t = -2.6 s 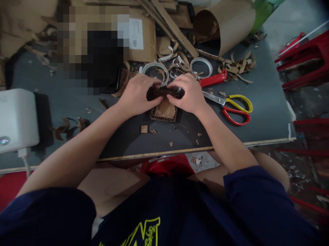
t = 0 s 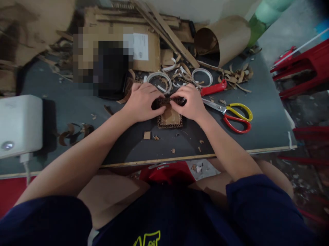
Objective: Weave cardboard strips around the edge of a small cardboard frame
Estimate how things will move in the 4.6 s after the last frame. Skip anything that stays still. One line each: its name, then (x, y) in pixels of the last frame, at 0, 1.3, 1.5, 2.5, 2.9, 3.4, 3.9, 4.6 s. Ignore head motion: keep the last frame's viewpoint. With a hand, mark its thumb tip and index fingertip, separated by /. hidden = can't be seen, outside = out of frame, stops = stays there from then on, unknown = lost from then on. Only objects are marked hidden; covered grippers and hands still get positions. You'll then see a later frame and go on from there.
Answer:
left hand: (166, 105)/(165, 99) (143, 79)/(140, 69) (98, 60)/(85, 31) (111, 58)/(94, 31) unknown

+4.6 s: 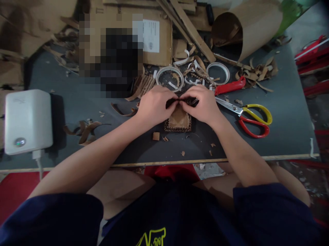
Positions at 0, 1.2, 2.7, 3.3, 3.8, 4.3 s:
left hand: (174, 101)/(176, 100) (174, 101)/(176, 99) (174, 101)/(176, 99) (174, 101)/(176, 99) (171, 92)/(171, 86) (140, 72)/(93, 34)

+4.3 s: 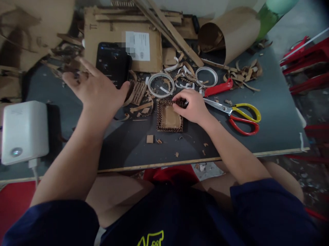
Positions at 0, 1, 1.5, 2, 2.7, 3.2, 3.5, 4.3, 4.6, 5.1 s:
left hand: (132, 80)/(87, 49) (94, 90)/(87, 55) (102, 87)/(91, 53) (103, 87)/(93, 56) (103, 76)/(98, 60) (106, 82)/(104, 66) unknown

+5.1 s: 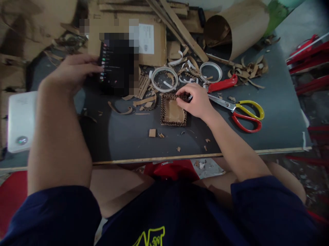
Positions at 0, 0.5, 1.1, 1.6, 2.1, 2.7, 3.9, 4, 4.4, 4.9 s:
left hand: (105, 71)/(105, 66) (110, 70)/(106, 65) (104, 70)/(106, 63) (110, 70)/(106, 63) (104, 69)/(106, 67) (103, 70)/(104, 64) (103, 70)/(108, 62) (103, 70)/(111, 62) (103, 71)/(109, 65) (104, 74)/(108, 66)

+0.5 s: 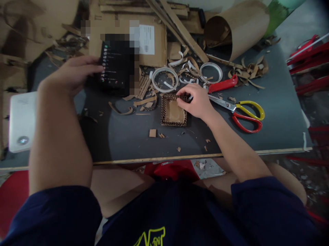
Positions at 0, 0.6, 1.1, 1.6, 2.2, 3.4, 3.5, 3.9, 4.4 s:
left hand: (110, 70)/(106, 65) (104, 70)/(106, 64) (110, 70)/(107, 63) (105, 69)/(106, 67) (104, 70)/(104, 64) (103, 70)/(109, 62) (104, 70)/(111, 62) (104, 71)/(109, 65) (104, 74)/(108, 66)

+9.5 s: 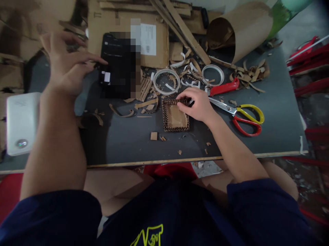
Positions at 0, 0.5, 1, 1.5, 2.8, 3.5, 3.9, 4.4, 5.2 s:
left hand: (94, 62)/(106, 55) (96, 62)/(104, 54) (128, 78)/(107, 48) (123, 74)/(112, 55) (106, 69)/(111, 56) (106, 80)/(99, 45) (120, 84)/(105, 44) (124, 87)/(114, 50) (129, 88)/(123, 62)

